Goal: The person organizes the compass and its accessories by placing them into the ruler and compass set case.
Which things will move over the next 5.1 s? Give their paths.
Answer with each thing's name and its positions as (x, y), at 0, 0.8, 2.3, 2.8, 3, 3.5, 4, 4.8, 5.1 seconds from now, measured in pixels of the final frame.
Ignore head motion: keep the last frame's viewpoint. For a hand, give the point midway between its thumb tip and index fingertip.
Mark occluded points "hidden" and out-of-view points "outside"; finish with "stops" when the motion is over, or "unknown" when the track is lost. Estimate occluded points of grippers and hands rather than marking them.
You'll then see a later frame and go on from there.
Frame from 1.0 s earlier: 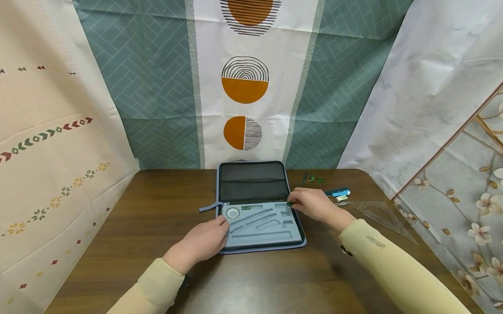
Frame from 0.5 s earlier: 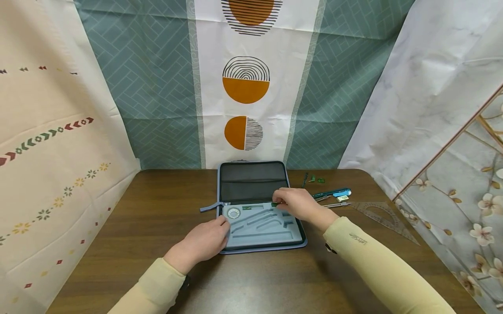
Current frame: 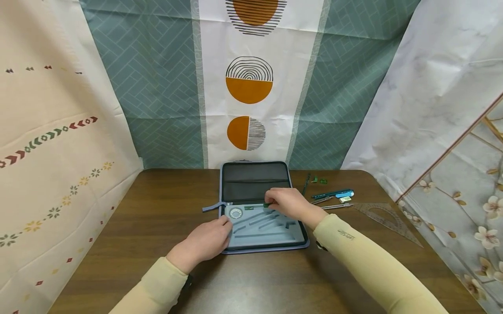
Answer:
right hand: (266, 207) (259, 208) (258, 209) (268, 199) (274, 196) (291, 188) (300, 187) stops

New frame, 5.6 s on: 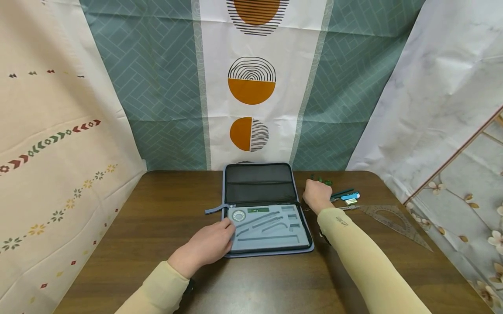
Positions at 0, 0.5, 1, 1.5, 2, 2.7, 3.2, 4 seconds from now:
green pencil: hidden hidden (307, 180) (306, 182) (300, 185) (286, 202) (274, 219) (265, 237)
right hand: (306, 192) (307, 195) (308, 196) (309, 196) (307, 196) (298, 209) (289, 224) (280, 239)

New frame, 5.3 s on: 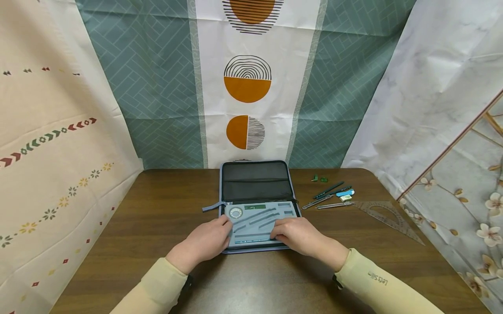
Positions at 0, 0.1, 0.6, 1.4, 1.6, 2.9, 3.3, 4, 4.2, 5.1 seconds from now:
green pencil: (335, 193) (335, 193) (335, 193) (335, 193) (335, 193) (329, 196) (328, 195) stops
right hand: (271, 239) (271, 239) (272, 239) (284, 223) (295, 213) (337, 195) stops

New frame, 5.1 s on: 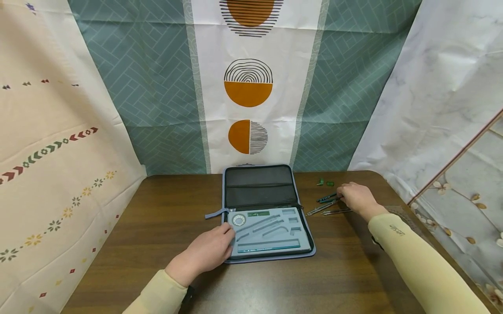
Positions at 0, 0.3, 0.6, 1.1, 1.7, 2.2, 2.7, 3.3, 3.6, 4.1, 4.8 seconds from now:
green pencil: (330, 200) (329, 199) (330, 199) (326, 198) (316, 201) (305, 204) (290, 212) (271, 227) (266, 233) (259, 238) (256, 245)
right hand: (339, 200) (339, 200) (339, 198) (333, 198) (322, 204) (313, 207) (298, 215) (281, 228) (275, 234) (267, 238) (264, 244)

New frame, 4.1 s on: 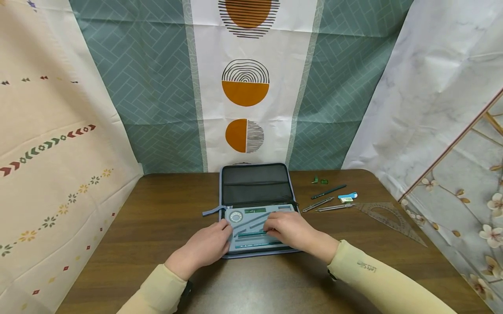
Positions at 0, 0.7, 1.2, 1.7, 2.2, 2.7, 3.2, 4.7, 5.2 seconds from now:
right hand: (263, 234) (261, 239) (261, 242) (262, 243) (262, 243) (262, 244) (265, 238) (307, 203) (315, 198)

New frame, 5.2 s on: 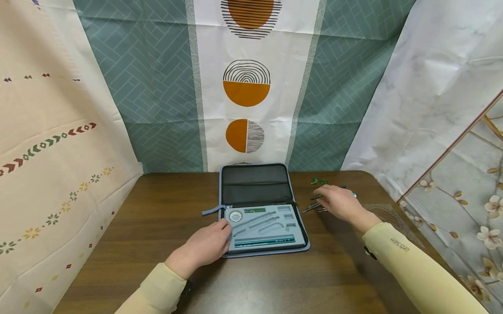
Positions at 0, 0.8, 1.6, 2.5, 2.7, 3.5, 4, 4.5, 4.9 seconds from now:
green pencil: (317, 196) (323, 193) (323, 193) (321, 191) (320, 191) (321, 191) (320, 189) (315, 190) (308, 193)
right hand: (315, 198) (324, 194) (330, 192) (331, 193) (332, 195) (332, 196) (331, 195) (325, 195) (316, 198)

